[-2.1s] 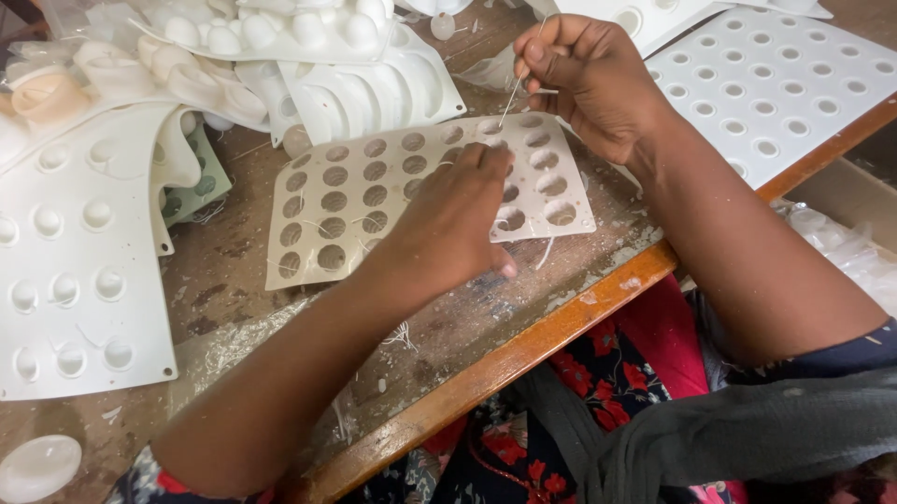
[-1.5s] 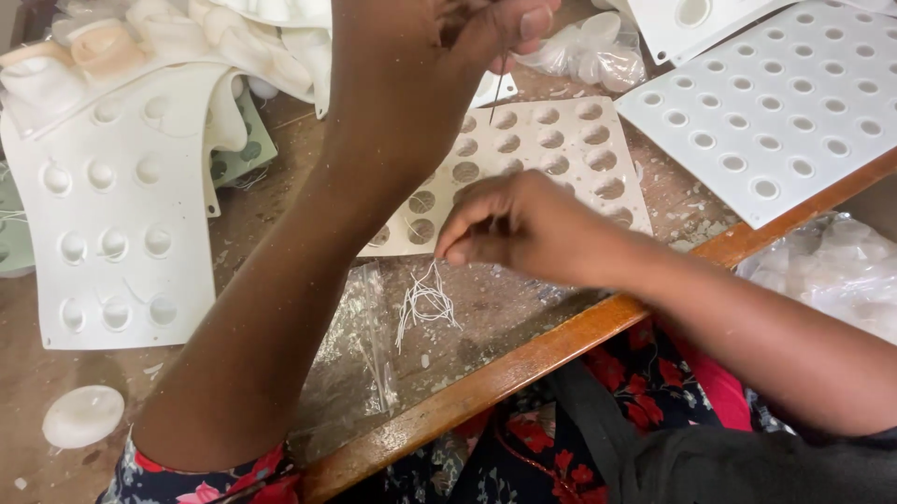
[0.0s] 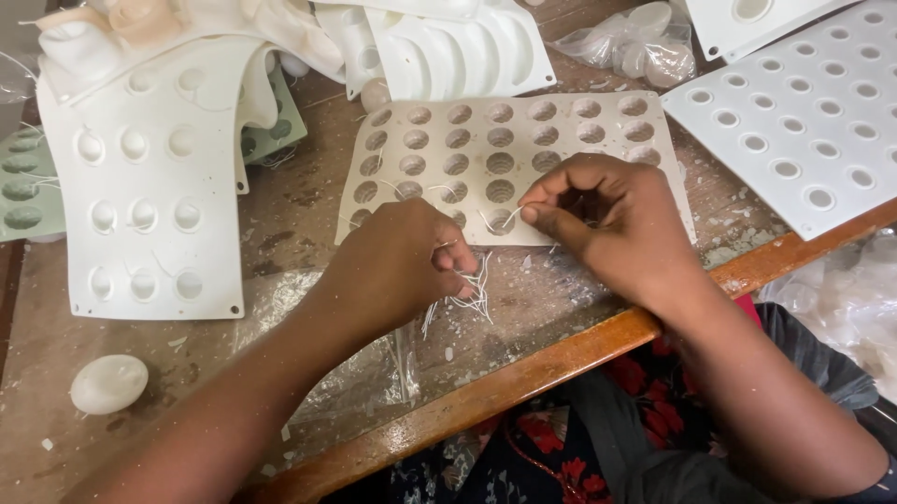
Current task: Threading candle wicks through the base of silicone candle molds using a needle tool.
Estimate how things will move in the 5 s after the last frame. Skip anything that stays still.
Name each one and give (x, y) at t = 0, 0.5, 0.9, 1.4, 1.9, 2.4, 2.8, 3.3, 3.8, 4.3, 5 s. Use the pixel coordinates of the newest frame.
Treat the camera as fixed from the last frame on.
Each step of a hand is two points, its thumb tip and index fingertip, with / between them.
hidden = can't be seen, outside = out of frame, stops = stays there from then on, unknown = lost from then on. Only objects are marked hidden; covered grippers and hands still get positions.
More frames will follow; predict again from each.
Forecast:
thin metal needle: hidden hidden hidden hidden hidden hidden (515, 217) (512, 217) (510, 247) (513, 251) hidden
short white wick: (502, 223) (514, 218) (508, 239) (522, 201) (510, 203) (514, 196) (514, 197) (515, 197) (526, 203) (526, 200) (519, 203)
left hand: (469, 288)/(464, 277) (504, 236)/(502, 231) (504, 243)/(503, 240) (493, 231)/(518, 219) (520, 227)/(521, 247) (531, 218)/(538, 221) (529, 219)/(540, 203) (528, 221)/(542, 204) (514, 200)/(518, 144) (513, 212)/(513, 189) (530, 220)/(509, 197)
right hand: (529, 222)/(527, 216) (528, 223)/(523, 205) (525, 232)/(515, 228) (529, 201)/(521, 199) (522, 204)/(511, 203) (525, 196)/(519, 191) (526, 196)/(521, 191) (526, 199)/(520, 195) (535, 192)/(526, 201) (535, 192)/(524, 201) (515, 217)/(503, 214)

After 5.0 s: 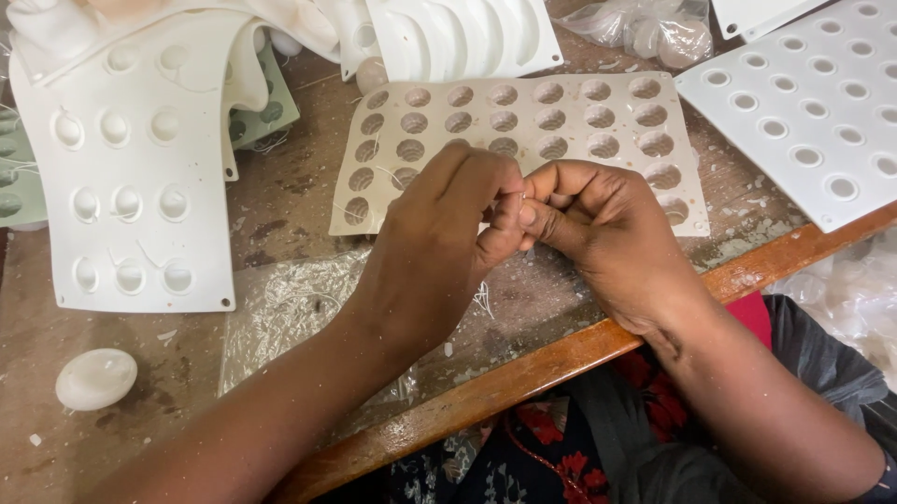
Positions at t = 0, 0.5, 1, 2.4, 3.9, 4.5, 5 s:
beige silicone mold with cone cavities: (516, 154) (516, 154) (516, 154) (509, 154) (483, 103) (483, 105) (490, 108)
thin metal needle: hidden hidden (515, 246) (856, 24) (589, 155) (588, 156) (572, 158)
short white wick: (523, 196) (521, 193) (525, 198) (739, 115) (639, 182) (639, 184) (621, 181)
left hand: (534, 214)/(512, 190) (503, 177)/(495, 158) (514, 202)/(514, 210) (607, 193)/(580, 144) (487, 46)/(497, 68) (485, 45)/(495, 68) (511, 62)/(508, 79)
right hand: (518, 210)/(505, 207) (519, 208)/(509, 211) (541, 192)/(537, 188) (779, 88)/(767, 98) (643, 194)/(623, 177) (639, 196)/(621, 176) (625, 195)/(607, 181)

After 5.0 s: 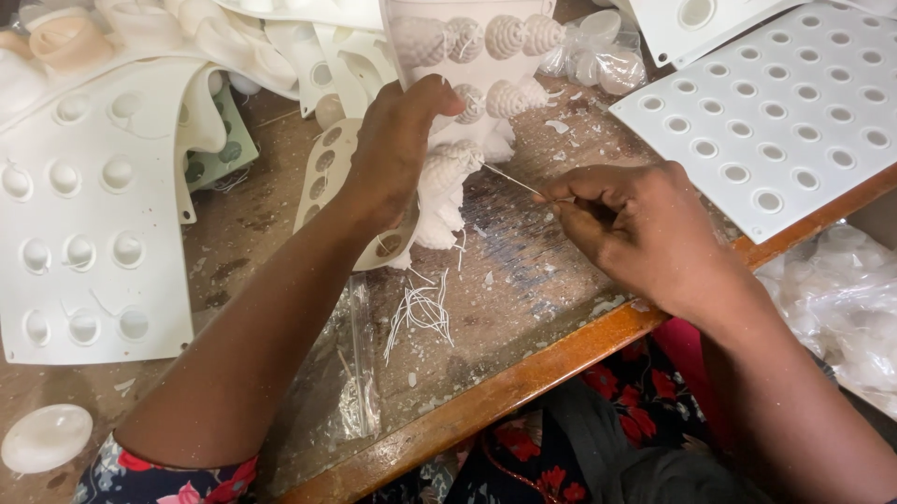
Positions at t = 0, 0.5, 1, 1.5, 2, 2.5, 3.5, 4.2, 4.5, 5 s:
beige silicone mold with cone cavities: (432, 137) (437, 148) (439, 159) (437, 192) (429, 211) (430, 214) (449, 219) stops
thin metal needle: (516, 181) (510, 188) (488, 189) (467, 191) (446, 193) (459, 178) (485, 147) (382, 131) (393, 178) (407, 238)
short white wick: (563, 200) (550, 202) hidden hidden hidden hidden (470, 187) hidden hidden hidden
left hand: (448, 93)/(450, 108) (483, 113)/(477, 125) (507, 136)/(487, 146) (513, 268)/(496, 167) (505, 299)/(427, 206) (474, 208)/(411, 135) (495, 236)/(457, 174) (367, 101)/(385, 111) (397, 219)/(408, 227) (439, 325)/(436, 337)
right hand: (567, 214)/(551, 200) (548, 214)/(529, 195) (515, 209)/(510, 199) (639, 45)/(623, 29) (452, 183)/(444, 171) (455, 192)/(451, 186) (491, 82)/(490, 109) (436, 246)/(433, 246) (480, 299)/(431, 299) (453, 304)/(456, 298)

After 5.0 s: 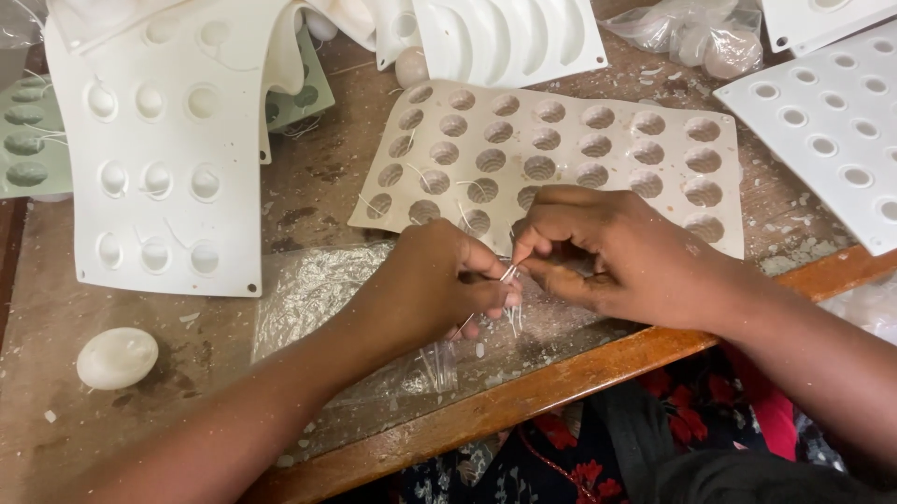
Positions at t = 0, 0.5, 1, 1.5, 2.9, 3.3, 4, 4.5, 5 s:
thin metal needle: (507, 194) (500, 243) (495, 236) (502, 237) (502, 232) (502, 232) (503, 231) (503, 231) (518, 236)
short white wick: (509, 273) (528, 237) (534, 225) (522, 185) (514, 201) (513, 199) (515, 198) (514, 199) (531, 197)
left hand: (513, 291)/(506, 303) (522, 248)/(523, 240) (518, 223)/(527, 221) (523, 224)/(525, 222) (525, 223)/(525, 225) (524, 226)/(526, 227) (525, 226)/(528, 223) (525, 226)/(528, 226) (536, 215)/(516, 190)
right hand: (528, 272)/(532, 266) (547, 243)/(545, 237) (536, 242)/(531, 215) (535, 200)/(530, 194) (534, 207)/(524, 198) (533, 207)/(524, 200) (533, 206)/(523, 200) (534, 206)/(525, 202) (528, 209)/(522, 207)

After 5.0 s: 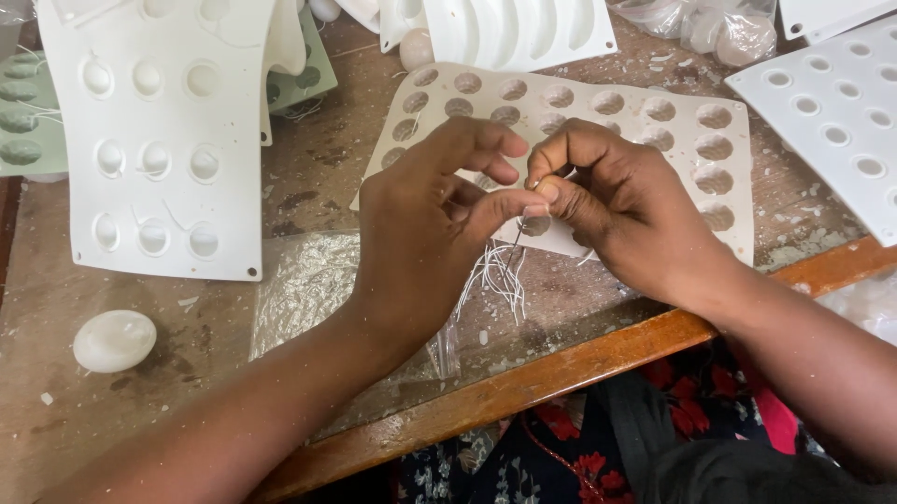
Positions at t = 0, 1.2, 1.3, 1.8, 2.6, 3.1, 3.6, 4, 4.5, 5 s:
beige silicone mold with cone cavities: (556, 158) (556, 158) (556, 158) (556, 158) (552, 171) (563, 159) (536, 71) (500, 75) (495, 68) (490, 78)
thin metal needle: (523, 224) (512, 223) (511, 212) (508, 262) (770, 124) (789, 64) (678, 98) (596, 122) (610, 102) (580, 150)
short white wick: (537, 183) (513, 173) (523, 181) (534, 206) (781, 219) (784, 181) (703, 166) (639, 155) (651, 135) (669, 205)
left hand: (544, 201)/(522, 175) (525, 191)/(521, 177) (518, 186)/(519, 180) (533, 218)/(535, 223) (617, 334)/(618, 165) (629, 264)/(635, 168) (534, 73)/(527, 118) (509, 87)/(491, 59) (530, 96)/(467, 31) (519, 94)/(493, 53)
right hand: (534, 195)/(527, 194) (530, 197)/(526, 197) (534, 198)/(530, 199) (562, 191)/(552, 180) (760, 171)/(761, 175) (769, 128)/(764, 128) (773, 124)/(761, 142) (629, 162)/(614, 154) (646, 148)/(632, 123) (632, 188)/(619, 169)

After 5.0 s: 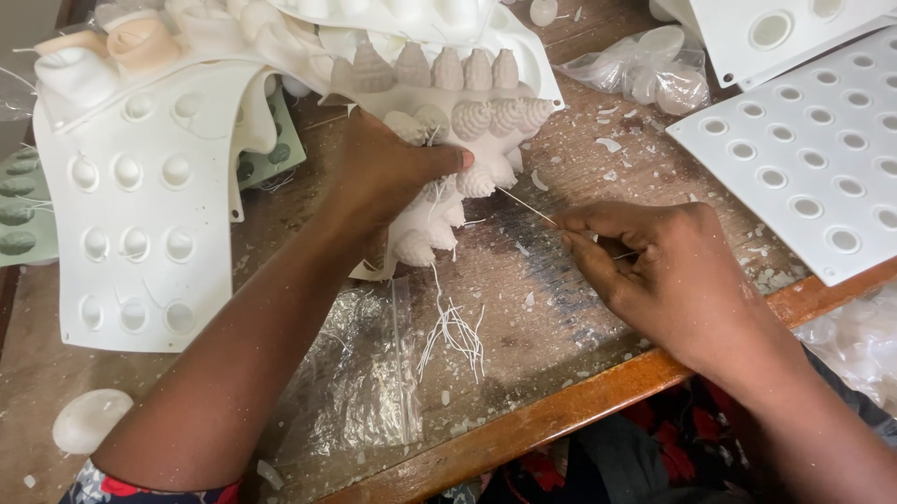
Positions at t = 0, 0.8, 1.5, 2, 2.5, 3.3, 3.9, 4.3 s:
beige silicone mold with cone cavities: (435, 151) (438, 150) (420, 158) (429, 173) (444, 182) (525, 248) stops
thin metal needle: (528, 207) (527, 206) (514, 208) hidden hidden (499, 211) (509, 208) (510, 207)
left hand: (465, 161)/(441, 124) (476, 165)/(452, 135) (461, 236)/(447, 194) (485, 255)/(474, 209) (501, 275)/(499, 216) (495, 282)/(543, 220) (506, 297)/(520, 226) (490, 292)/(510, 234)
right hand: (580, 242)/(568, 223) (566, 240)/(553, 219) (552, 234)/(532, 217) (525, 235)/(518, 223) (550, 250)/(557, 225) (506, 198)/(504, 183) (510, 181)/(507, 182) (511, 176)/(506, 179)

